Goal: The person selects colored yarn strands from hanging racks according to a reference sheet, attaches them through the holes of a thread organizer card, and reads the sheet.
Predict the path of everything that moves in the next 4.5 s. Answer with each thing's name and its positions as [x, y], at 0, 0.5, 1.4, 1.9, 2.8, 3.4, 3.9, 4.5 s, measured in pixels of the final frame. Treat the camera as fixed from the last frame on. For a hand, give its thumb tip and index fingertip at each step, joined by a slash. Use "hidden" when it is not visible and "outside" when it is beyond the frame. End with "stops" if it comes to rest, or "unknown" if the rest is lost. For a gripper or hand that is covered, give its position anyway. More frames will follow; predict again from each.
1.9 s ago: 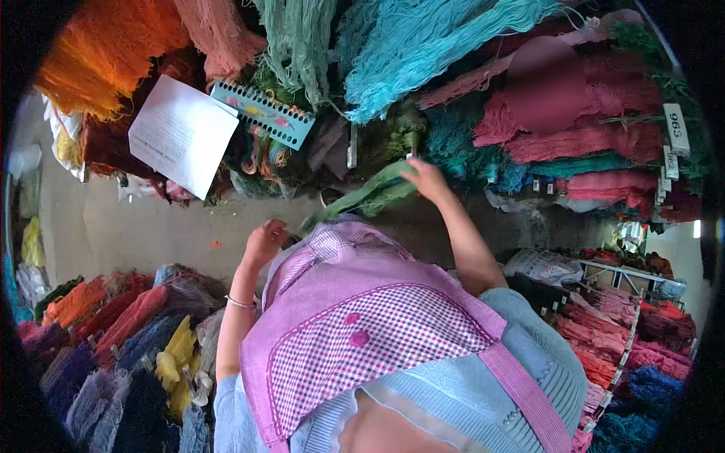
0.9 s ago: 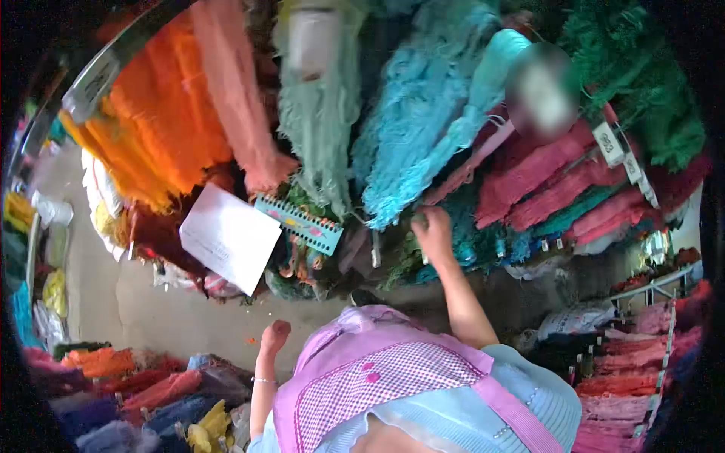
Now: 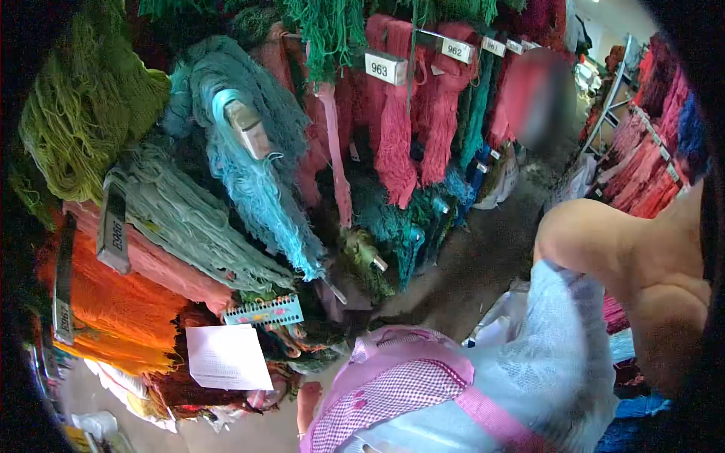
teal blue yarn skein: [439, 211] [439, 211] [439, 211] [439, 211] [436, 209] [437, 240] [469, 263] [443, 230]
left hand: [317, 389]/[320, 388] [329, 374]/[332, 374] [323, 398]/[325, 397] [327, 403]/[329, 402] [330, 403]/[332, 403] [326, 399]/[327, 399] [317, 389]/[318, 388] [385, 322]/[382, 321]

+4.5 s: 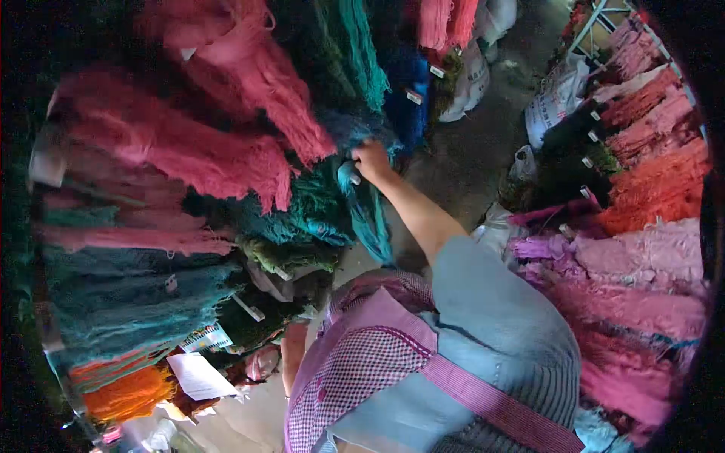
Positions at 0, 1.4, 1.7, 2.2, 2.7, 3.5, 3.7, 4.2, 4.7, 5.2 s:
teal blue yarn skein: [360, 204] [349, 179] [349, 179] [349, 179] [349, 179] hidden hidden hidden hidden hidden
thin lime green yarn skein: hidden hidden hidden [379, 146] [385, 147] [346, 162] [352, 203] [315, 264] [263, 296] [211, 334]
mint green yarn skein: hidden hidden [384, 155] [378, 136] [387, 161] [338, 184] [333, 204] [293, 243] [273, 281] [269, 338]
turquoise yarn skein: hidden hidden hidden hidden [387, 174] [333, 200] [330, 228] [313, 283] [286, 328] [261, 364]
left hand: [305, 331]/[305, 326] [323, 362]/[322, 359] [326, 358]/[325, 355] [336, 373]/[335, 370] [336, 371]/[335, 368] [355, 214]/[323, 191] [329, 223]/[344, 214] [281, 257]/[292, 254] [229, 302]/[237, 287] [195, 335]/[196, 319]
right hand: [357, 162]/[355, 156] [383, 132]/[380, 130] [377, 138]/[377, 117] [386, 136]/[387, 128] [389, 146]/[391, 132] [356, 132]/[320, 142] [340, 156]/[314, 145] [312, 264]/[308, 261] [278, 281]/[271, 276] [247, 339]/[230, 311]

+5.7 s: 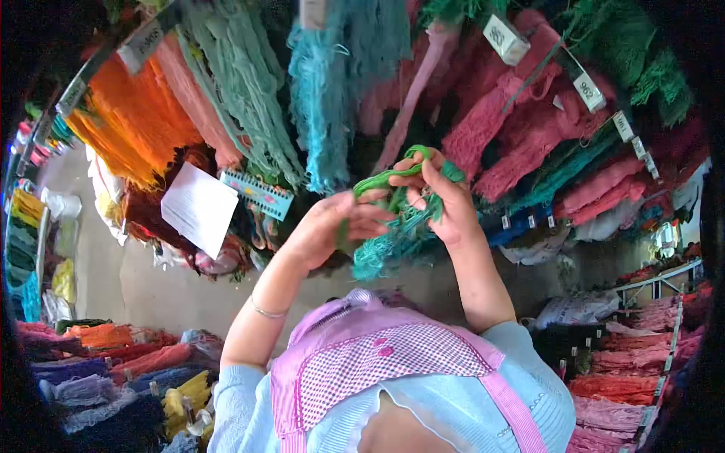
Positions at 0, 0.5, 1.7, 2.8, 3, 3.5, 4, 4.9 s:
thin lime green yarn skein: [383, 181] [353, 150] hidden hidden hidden hidden hidden hidden
mint green yarn skein: [436, 198] [441, 169] hidden [423, 179] [428, 190] [456, 205] [459, 241] [539, 215]
turquoise yarn skein: [387, 247] [377, 220] hidden [404, 226] [400, 220] [409, 200] [435, 201] [326, 286]
left hand: [349, 194]/[381, 196] [291, 173]/[295, 172] unknown
right hand: [434, 162]/[417, 156] [445, 129]/[431, 130] outside/[301, 4] [466, 152]/[416, 133] [477, 166]/[428, 156] [490, 175]/[465, 164] [488, 187]/[461, 199] [549, 208]/[552, 208]

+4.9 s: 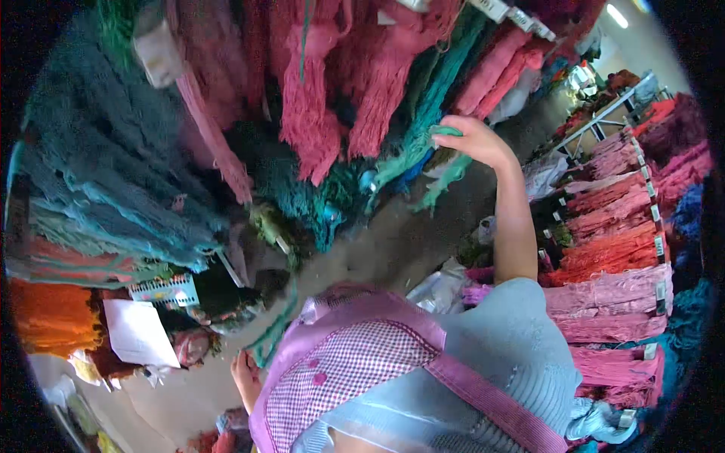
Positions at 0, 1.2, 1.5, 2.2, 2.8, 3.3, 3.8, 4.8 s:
turquoise yarn skein: [272, 334] [279, 327] [271, 359] [173, 405] [189, 383] [193, 371] [179, 363] [204, 368]
left hand: [241, 350]/[248, 355] [265, 335]/[264, 337] [242, 360]/[248, 353] [182, 390]/[171, 366] [153, 384]/[154, 351] [163, 368]/[174, 342] [178, 353]/[191, 339] [180, 359]/[196, 344]
right hand: [437, 140]/[440, 136] outside outside [206, 358]/[180, 348] [200, 371]/[206, 367] [194, 354]/[196, 352] [184, 333]/[193, 340] [206, 349]/[209, 350]

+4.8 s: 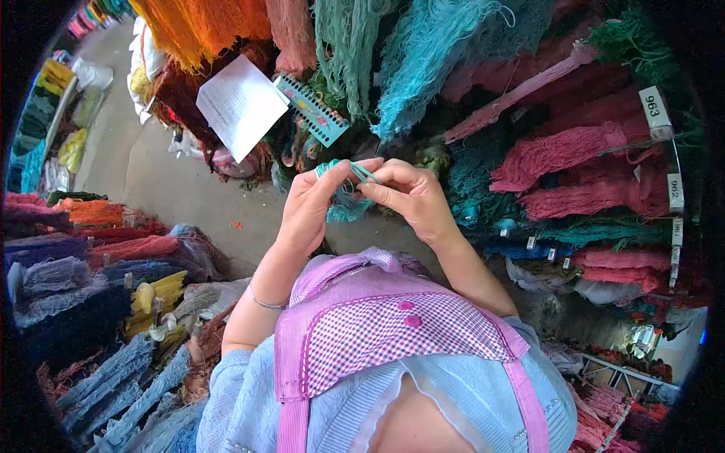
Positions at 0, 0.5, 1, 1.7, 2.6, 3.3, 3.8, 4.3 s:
turquoise yarn skein: [343, 195] [345, 203] [340, 212] [320, 210] [299, 251] [512, 256] hidden hidden
thin turquoise yarn strand: hidden hidden hidden [496, 185] [560, 297] hidden hidden [414, 198]
left hand: [343, 164]/[368, 174] [344, 168]/[371, 175] [336, 168]/[366, 170] [218, 200]/[218, 212] [335, 252]/[339, 251] [528, 246]/[524, 246] [517, 258]/[521, 257] [355, 194]/[353, 192]
right hand: [371, 186]/[366, 190] [364, 194]/[364, 191] [360, 204]/[357, 192] [571, 188]/[562, 192] [591, 312]/[590, 307] [492, 341]/[485, 342] [501, 293]/[495, 297] [476, 212]/[475, 214]

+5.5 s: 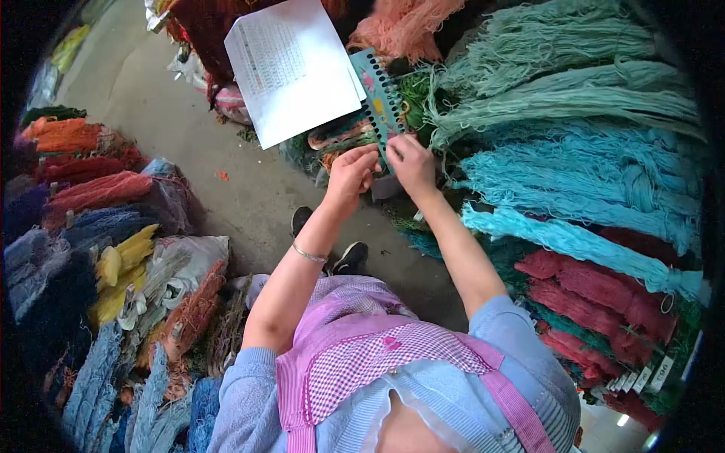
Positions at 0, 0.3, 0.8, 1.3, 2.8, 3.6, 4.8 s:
thin turquoise yarn strand: [383, 153] [383, 143] [380, 141] [381, 144] [295, 161] [276, 161] hidden
left hand: [374, 155]/[379, 148] [367, 146]/[370, 143] [370, 145]/[371, 149] [369, 146]/[370, 148] [223, 180]/[225, 193] [179, 206]/[185, 203] [242, 58]/[239, 54]
right hand: [391, 149]/[393, 143] [381, 152]/[385, 139] [376, 150]/[383, 139] [376, 152]/[384, 136] [373, 151]/[385, 131] [372, 151]/[386, 135] [381, 151]/[402, 119]

